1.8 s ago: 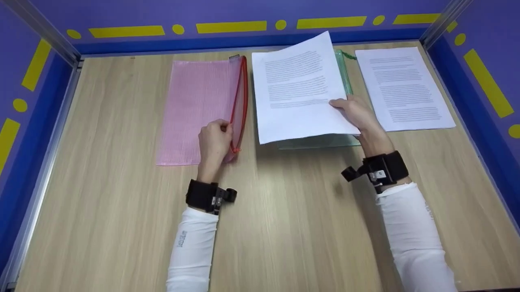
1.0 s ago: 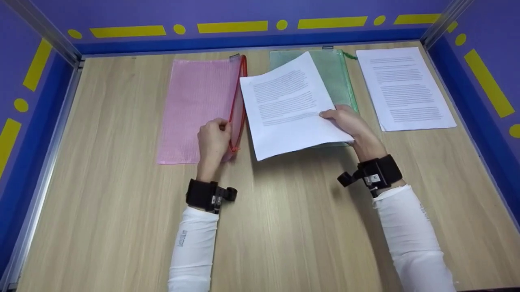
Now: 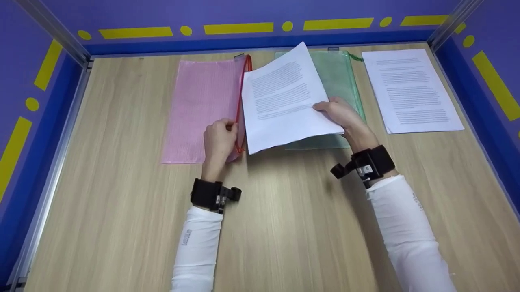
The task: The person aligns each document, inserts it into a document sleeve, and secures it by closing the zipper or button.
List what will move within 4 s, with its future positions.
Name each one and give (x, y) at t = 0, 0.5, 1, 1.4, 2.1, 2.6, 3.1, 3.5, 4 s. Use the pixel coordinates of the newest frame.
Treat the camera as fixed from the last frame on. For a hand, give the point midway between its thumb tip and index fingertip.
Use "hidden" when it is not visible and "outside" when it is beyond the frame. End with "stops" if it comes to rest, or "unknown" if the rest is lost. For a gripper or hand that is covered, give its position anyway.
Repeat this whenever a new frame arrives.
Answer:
white printed document: (286, 101) (289, 102) (286, 99) (289, 101) (287, 92) (285, 87) (281, 91) (281, 92) (285, 93)
right hand: (314, 109) (317, 107) (312, 104) (317, 104) (313, 98) (310, 98) (307, 104) (307, 107) (311, 105)

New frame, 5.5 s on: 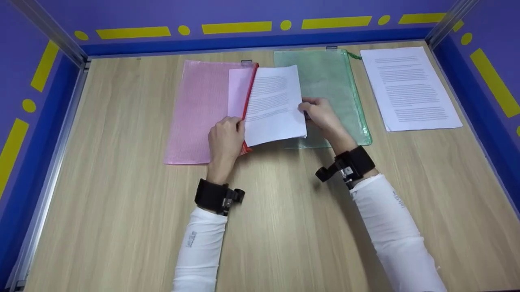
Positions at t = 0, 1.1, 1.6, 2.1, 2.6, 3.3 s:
white printed document: (266, 105) (247, 107) (234, 109) (227, 109) (222, 111) (218, 111)
left hand: (244, 124) (248, 124) (250, 124) stops
right hand: (300, 107) (284, 115) (273, 117) (265, 120) (261, 120) (255, 123)

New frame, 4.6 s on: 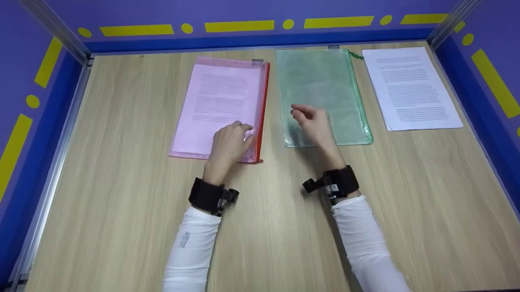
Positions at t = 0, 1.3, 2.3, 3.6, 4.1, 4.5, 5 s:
left hand: (256, 136) (254, 150) (251, 120) (259, 126) stops
right hand: (295, 113) (292, 114) (288, 115) (264, 129) (265, 127) (267, 125) (269, 124)

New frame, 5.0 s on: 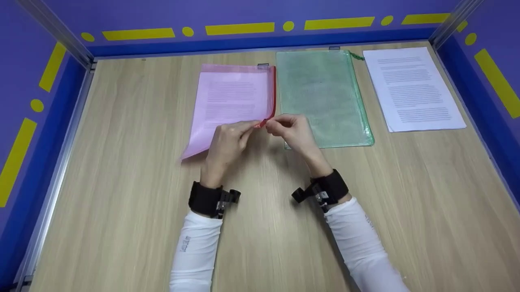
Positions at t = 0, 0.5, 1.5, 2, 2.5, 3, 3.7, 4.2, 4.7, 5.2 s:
pink mesh sleeve with red zipper: (232, 107) (233, 108) (242, 106) (254, 98) (266, 95) (267, 94) (265, 94) stops
white printed document: (228, 109) (230, 110) (239, 107) (251, 100) (264, 96) (264, 95) (262, 95) stops
left hand: (260, 129) (259, 129) (258, 127) (253, 125) (241, 121) (233, 120) (226, 118) (221, 117) (215, 116) (214, 116)
right hand: (269, 127) (271, 125) (281, 117) (291, 113) (305, 108) (312, 108) (320, 108) (324, 108) (332, 107) (335, 108)

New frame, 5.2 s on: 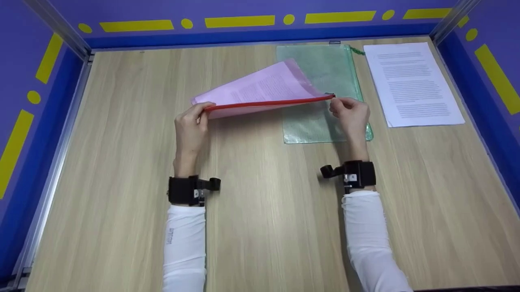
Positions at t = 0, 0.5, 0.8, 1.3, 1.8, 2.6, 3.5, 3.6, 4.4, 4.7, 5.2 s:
pink mesh sleeve with red zipper: (261, 88) (261, 89) (261, 89) (268, 91) (275, 94) (284, 91) (269, 86) (265, 85) (243, 86) (239, 97) (233, 106)
white printed document: (258, 89) (258, 90) (258, 90) (266, 92) (272, 95) (280, 92) (266, 87) (262, 86) (240, 88) (236, 98) (230, 107)
left hand: (213, 110) (214, 110) (217, 109) (249, 119) (283, 139) (258, 125) (228, 116) (226, 115) (211, 125) (207, 129) (201, 130)
right hand: (335, 103) (339, 103) (323, 103) (303, 102) (295, 109) (304, 108) (298, 107) (295, 107) (280, 118) (280, 117) (275, 121)

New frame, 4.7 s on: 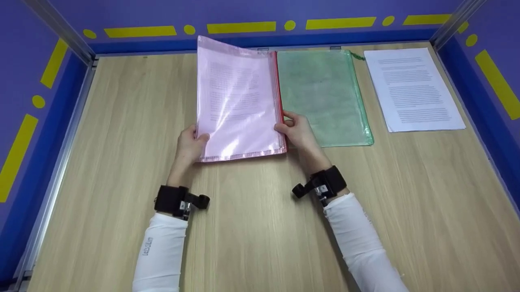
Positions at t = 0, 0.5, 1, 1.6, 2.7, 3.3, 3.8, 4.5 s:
pink mesh sleeve with red zipper: (240, 101) (234, 111) (235, 111) (231, 110) (219, 109) (194, 109) (168, 109) (137, 107)
white printed document: (237, 103) (231, 112) (232, 112) (227, 111) (216, 110) (191, 110) (165, 110) (134, 109)
left hand: (208, 134) (202, 135) (213, 135) (245, 152) (246, 150) (221, 147) (194, 145) (165, 143)
right hand: (281, 121) (276, 125) (274, 138) (274, 155) (262, 153) (261, 147) (254, 152) (255, 152)

